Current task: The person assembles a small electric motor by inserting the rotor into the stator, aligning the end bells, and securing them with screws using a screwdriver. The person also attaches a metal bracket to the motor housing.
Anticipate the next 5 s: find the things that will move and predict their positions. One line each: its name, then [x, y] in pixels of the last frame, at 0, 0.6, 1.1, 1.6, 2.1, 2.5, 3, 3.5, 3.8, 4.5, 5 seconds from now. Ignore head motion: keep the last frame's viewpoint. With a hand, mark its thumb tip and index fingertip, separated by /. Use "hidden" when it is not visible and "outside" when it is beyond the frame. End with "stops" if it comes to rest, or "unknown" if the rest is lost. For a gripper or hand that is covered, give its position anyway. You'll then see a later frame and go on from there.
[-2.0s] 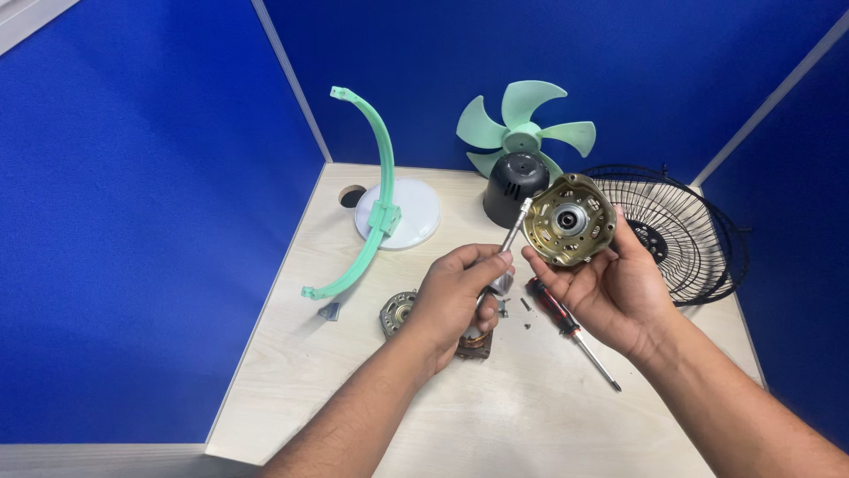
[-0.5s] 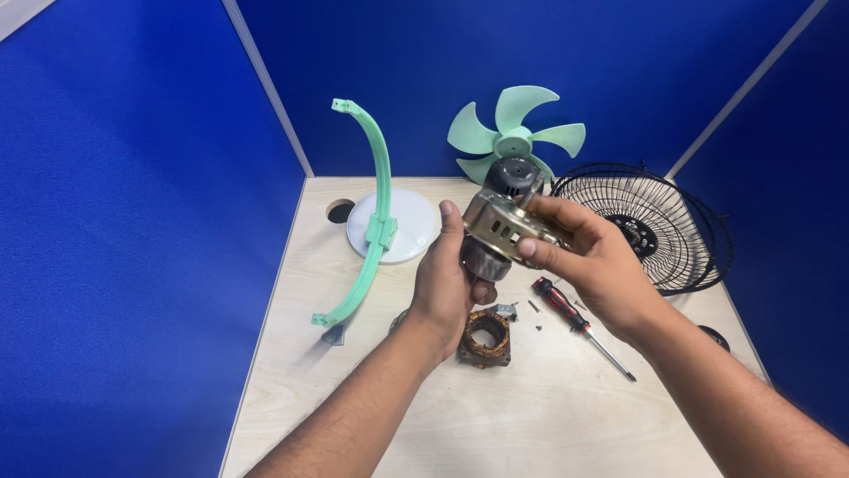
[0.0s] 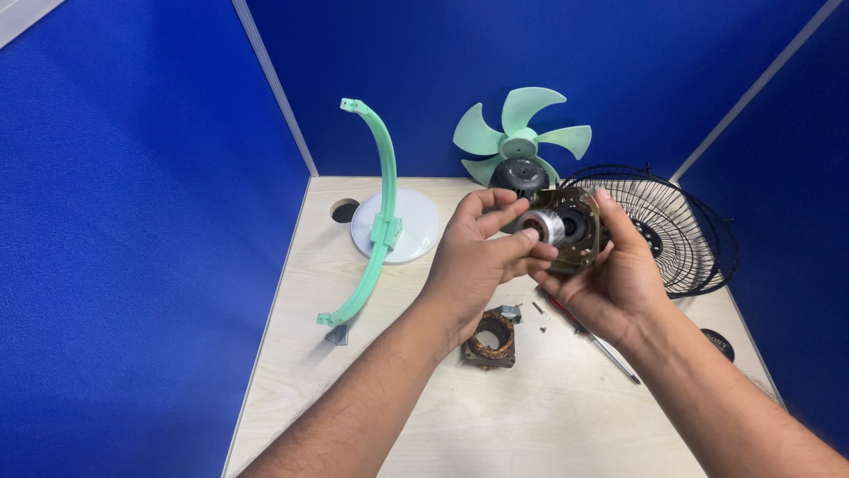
brass front motor end bell with vent slots: [573, 228] [564, 211] [535, 212] [537, 225] [539, 248] [549, 252] [595, 285] [588, 297] [581, 300] [547, 276] [510, 263]
steel rotor with long shaft: [541, 228] [526, 222] [538, 211] [534, 221] [542, 243] [551, 248] [583, 282] [576, 296] [569, 299] [560, 269] [519, 255]
brass rear motor end bell: [426, 330] [426, 330] [426, 330] [426, 330] [426, 330] [426, 330] [426, 330] [426, 330] [426, 330] [441, 333] [403, 338]
left hand: [532, 225]/[515, 196] [523, 234]/[515, 212] [521, 233]/[527, 213] [518, 238]/[520, 217] [526, 260]/[531, 237] [536, 261]/[537, 243] [430, 311]/[424, 291] [451, 364]/[417, 300] [476, 380]/[453, 296] [447, 356]/[420, 304] [421, 322]/[400, 318]
right hand: [602, 189]/[553, 215] [580, 179]/[565, 192] [522, 213]/[532, 185] [555, 210]/[530, 200] [538, 250]/[545, 213] [563, 239]/[544, 224] [628, 253]/[576, 268] [612, 267]/[563, 280] [604, 270]/[564, 283] [542, 265]/[559, 254] [497, 268]/[527, 235]

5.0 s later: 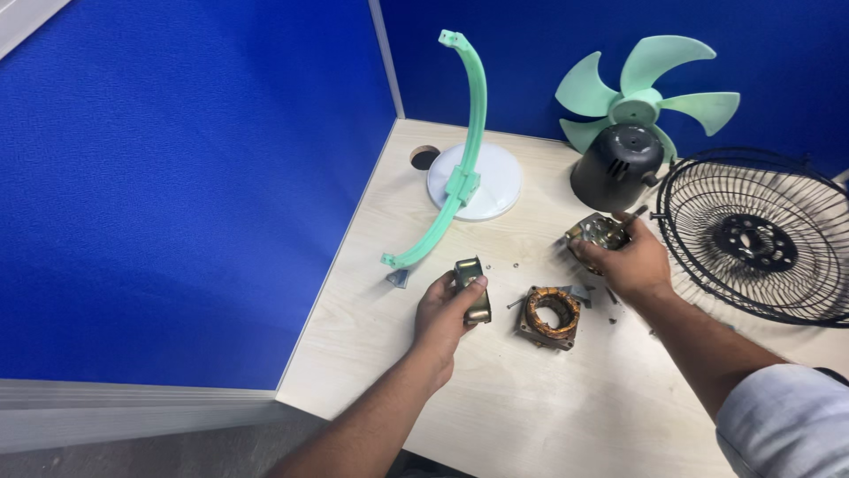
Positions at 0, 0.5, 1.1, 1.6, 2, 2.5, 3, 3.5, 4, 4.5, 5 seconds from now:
brass rear motor end bell: [471, 291] [479, 283] [494, 276] [500, 266] [479, 265] [483, 256] [493, 263] [525, 253] [511, 240] [507, 249] [518, 262]
stator with copper windings: [549, 316] [549, 316] [549, 316] [549, 320] [553, 320] [571, 312] [589, 276] [610, 235] [564, 229] [561, 230] [558, 241]
left hand: [483, 283]/[461, 275] [487, 275]/[474, 270] [449, 260]/[479, 272] [418, 248]/[486, 255] [424, 243]/[479, 254] [442, 236]/[482, 242] [483, 268]/[483, 258] [474, 236]/[516, 240] [495, 236]/[532, 233] [507, 239]/[534, 224] [508, 214]/[557, 220]
right hand: [575, 245]/[617, 217] [576, 239]/[611, 229] [598, 261]/[618, 248] [541, 361]/[559, 290] [545, 359]/[562, 292] [553, 348]/[587, 281] [628, 267]/[581, 265] [657, 233]/[603, 226] [522, 247]/[594, 204] [519, 247]/[595, 214] [520, 258]/[595, 221]

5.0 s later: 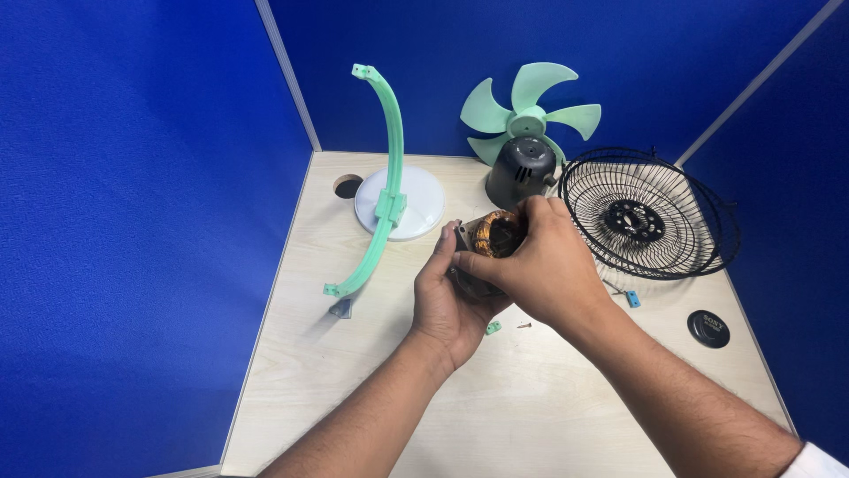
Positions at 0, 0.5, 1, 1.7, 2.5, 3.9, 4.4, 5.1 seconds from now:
stator with copper windings: [491, 242] [488, 257] [490, 245] [483, 247] [472, 251] [461, 264] [468, 266] [477, 260]
left hand: [441, 225]/[484, 224] [421, 234]/[478, 224] [423, 224]/[487, 214] [427, 222]/[492, 220] [426, 223]/[477, 209] [414, 234]/[467, 233] [425, 232]/[469, 232] [468, 241]/[472, 238]
right hand: [460, 264]/[516, 219] [479, 301]/[491, 214] [471, 274]/[509, 195] [463, 282]/[499, 197] [451, 292]/[490, 203] [496, 241]/[514, 210] [496, 261]/[487, 261] [504, 249]/[499, 224]

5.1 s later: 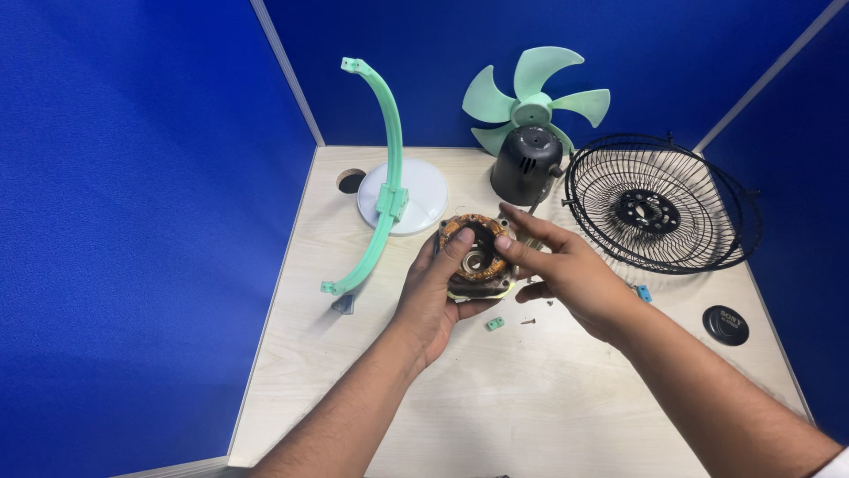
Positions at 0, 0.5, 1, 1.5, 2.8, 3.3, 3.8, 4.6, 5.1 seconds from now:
brass front motor end bell with vent slots: [523, 231] [523, 231] [523, 231] [523, 231] [515, 224] [512, 197] [470, 206] [458, 210] [466, 210]
steel rotor with long shaft: [533, 210] [533, 210] [533, 210] [533, 210] [533, 216] [527, 197] [493, 197] [477, 199] [487, 199]
brass rear motor end bell: [475, 267] [487, 275] [484, 275] [495, 291] [458, 281] [467, 264] [461, 253] stops
stator with copper windings: [475, 252] [484, 265] [487, 264] [498, 274] [461, 265] [465, 247] [467, 241] stops
left hand: [462, 233]/[471, 229] [464, 239]/[477, 227] [476, 240]/[472, 227] [475, 261]/[492, 266] [447, 259]/[451, 265] [450, 238]/[446, 235] [423, 223]/[447, 218] [451, 217]/[447, 206] [472, 233]/[450, 210]
right hand: [500, 241]/[499, 215] [519, 259]/[500, 221] [530, 254]/[502, 227] [522, 250]/[506, 247] [537, 207]/[539, 216] [555, 182]/[543, 195] [507, 186]/[509, 202] [492, 193]/[492, 192] [503, 189]/[507, 196]

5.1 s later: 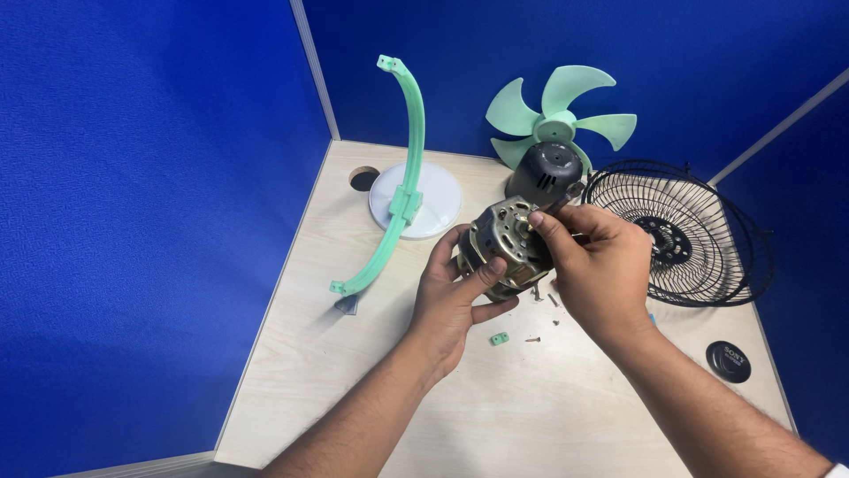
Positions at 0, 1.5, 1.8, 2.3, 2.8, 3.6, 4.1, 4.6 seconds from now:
brass front motor end bell with vent slots: [513, 239] [510, 269] [512, 264] [509, 267] [500, 273] [504, 266] [506, 265] [500, 262]
steel rotor with long shaft: [528, 227] [522, 263] [526, 260] [522, 261] [516, 268] [518, 260] [522, 259] [516, 256]
brass rear motor end bell: [486, 268] [475, 277] [474, 274] [471, 274] [468, 280] [472, 272] [472, 272] [469, 266]
left hand: [502, 258]/[476, 229] [460, 254]/[474, 230] [465, 253]/[480, 231] [459, 255]/[476, 232] [443, 251]/[475, 232] [465, 264]/[481, 233] [467, 251]/[482, 231] [496, 267]/[483, 234]
right hand: [538, 216]/[540, 223] [488, 313]/[512, 213] [489, 309]/[519, 212] [486, 310]/[516, 214] [484, 316]/[512, 214] [479, 311]/[512, 211] [477, 308]/[512, 212] [487, 301]/[515, 213]

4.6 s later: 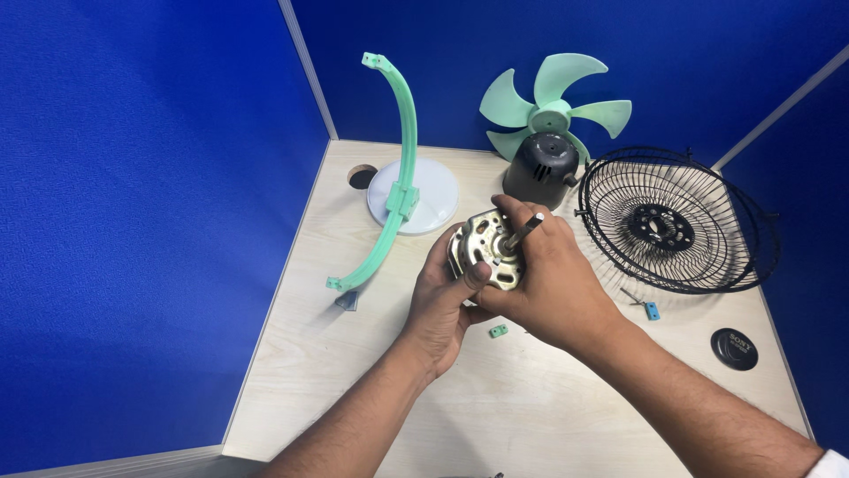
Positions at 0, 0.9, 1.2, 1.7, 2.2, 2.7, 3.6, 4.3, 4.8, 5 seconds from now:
brass front motor end bell with vent slots: [490, 251] [485, 238] [494, 238] [504, 250] [503, 281] [521, 298] [530, 258] [498, 281] [484, 296] [494, 301]
steel rotor with long shaft: [505, 244] [476, 229] [487, 232] [502, 242] [511, 276] [531, 305] [544, 253] [502, 279] [491, 294] [501, 300]
brass rear motor end bell: [459, 256] [492, 274] [498, 276] [503, 286] [496, 306] [487, 284] [498, 267] [467, 282] [459, 295] [467, 298]
stator with copper windings: hidden [491, 265] [498, 267] [504, 277] [499, 298] [496, 283] [505, 259] [474, 278] [466, 291] [474, 294]
left hand: [483, 256]/[474, 224] [463, 238]/[487, 238] [476, 235]/[493, 235] [485, 241]/[497, 241] [498, 274]/[489, 271] [526, 307]/[499, 264] [481, 267]/[485, 249] [491, 288]/[471, 277] [482, 300]/[463, 292] [492, 305]/[468, 293]
right hand: [478, 291]/[504, 202] [535, 231]/[518, 245] [543, 241]/[526, 242] [549, 229]/[523, 263] [526, 270]/[513, 280] [544, 282]/[519, 283] [557, 246]/[528, 250] [523, 273]/[500, 280] [611, 305]/[608, 302] [644, 304]/[642, 299]

